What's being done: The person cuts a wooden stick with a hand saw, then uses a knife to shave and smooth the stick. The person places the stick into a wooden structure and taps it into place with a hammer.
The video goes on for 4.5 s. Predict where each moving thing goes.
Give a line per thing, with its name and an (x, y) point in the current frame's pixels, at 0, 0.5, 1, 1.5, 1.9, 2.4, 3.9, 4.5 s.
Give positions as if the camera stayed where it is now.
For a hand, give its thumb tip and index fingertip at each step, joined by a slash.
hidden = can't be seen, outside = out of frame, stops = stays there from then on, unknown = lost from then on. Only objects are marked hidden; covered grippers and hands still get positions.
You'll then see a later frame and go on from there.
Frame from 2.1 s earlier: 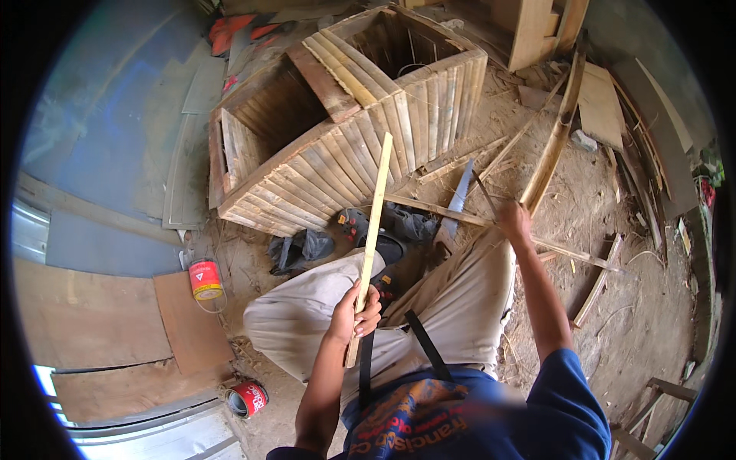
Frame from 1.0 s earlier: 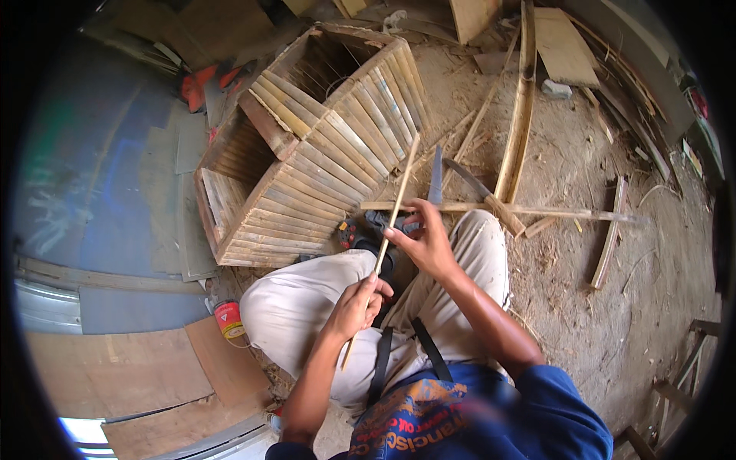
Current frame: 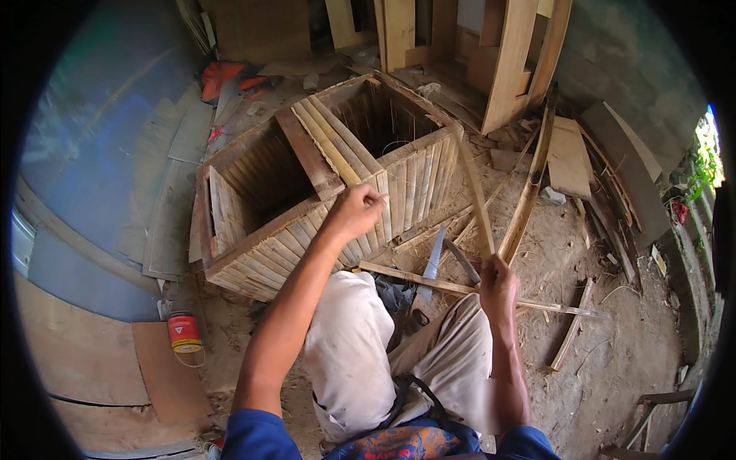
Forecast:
flat bamboo stick: (476, 201) (430, 162) (353, 117) (352, 129) stops
left hand: (384, 197)/(375, 200) (323, 165)/(309, 163) (322, 170)/(310, 164) stops
right hand: (487, 265)/(482, 260) (458, 235)/(461, 220) (376, 138)/(372, 134) (368, 141)/(370, 138) stops

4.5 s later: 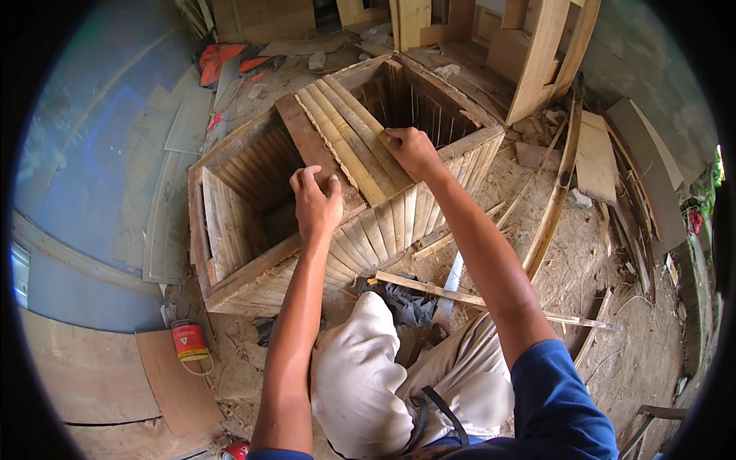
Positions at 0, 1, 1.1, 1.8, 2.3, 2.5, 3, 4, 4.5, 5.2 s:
flat bamboo stick: (371, 123) (406, 183) stops
right hand: (390, 135)/(386, 131) (413, 121)/(416, 113) (422, 128)/(425, 120) (405, 345)/(406, 343) (404, 325)/(404, 322) (415, 317)/(414, 311) (406, 316)/(413, 305) (405, 321)/(406, 312) (404, 320)/(408, 314) (416, 312)/(420, 310)

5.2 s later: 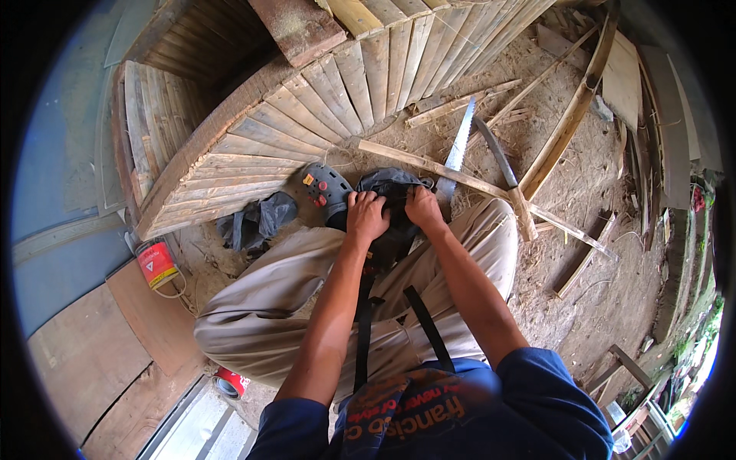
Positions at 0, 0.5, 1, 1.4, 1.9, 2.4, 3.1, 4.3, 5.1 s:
claw hammer with wooden handle: hidden hidden hidden hidden hidden hidden (415, 204) (456, 194) (445, 191)
black plastic bag of nails: (391, 187) (392, 186) (391, 185) (394, 183) (402, 200) stops
left hand: (387, 210)/(383, 202) (385, 212)/(379, 206) (384, 213)/(379, 205) (384, 198)/(382, 189) (390, 204)/(388, 194) (361, 222)/(357, 216) (358, 222)/(355, 215) (412, 8)/(401, 1) outside
right hand: (407, 192)/(412, 190) (395, 203)/(390, 196) (394, 202)/(394, 197) (393, 190)/(396, 188) (408, 201)/(406, 203) (387, 224)/(394, 222) (414, 189)/(402, 207) (436, 231)/(433, 239) (431, 227)/(428, 236)

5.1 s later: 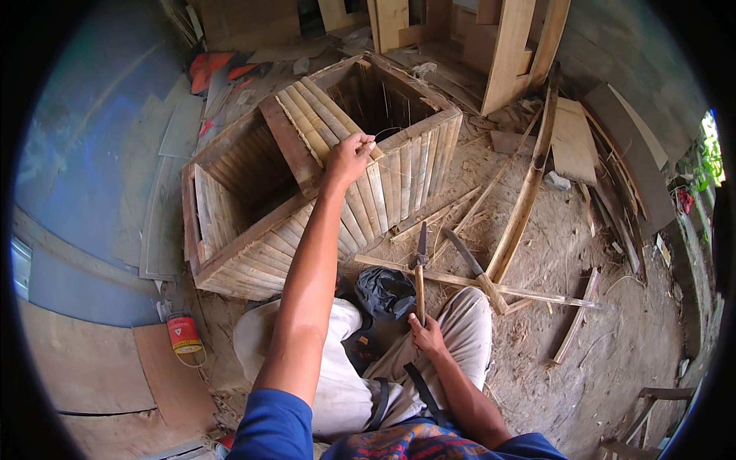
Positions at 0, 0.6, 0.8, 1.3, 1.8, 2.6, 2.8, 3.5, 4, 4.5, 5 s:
claw hammer with wooden handle: (420, 285) (420, 285) (421, 286) (422, 285) (426, 192) (401, 162) (404, 159) (405, 161) (406, 161) (418, 158) (408, 153)
left hand: (371, 142)/(370, 139) (371, 144)/(371, 140) (371, 143)/(371, 140) (374, 145)/(372, 140) (376, 149)/(372, 146) (376, 149)/(373, 145) (377, 149)/(374, 144) (378, 149)/(374, 146) (377, 151)/(372, 148) (384, 163)/(376, 142) (379, 169)/(369, 132)
right hand: (410, 314)/(411, 322) (411, 313)/(410, 323) (412, 313)/(411, 323) (412, 312)/(412, 323) (424, 221)/(429, 231) (411, 184)/(422, 195) (412, 183)/(422, 194) (414, 183)/(425, 195) (414, 182)/(425, 194) (420, 183)/(430, 198) (419, 179)/(431, 193)

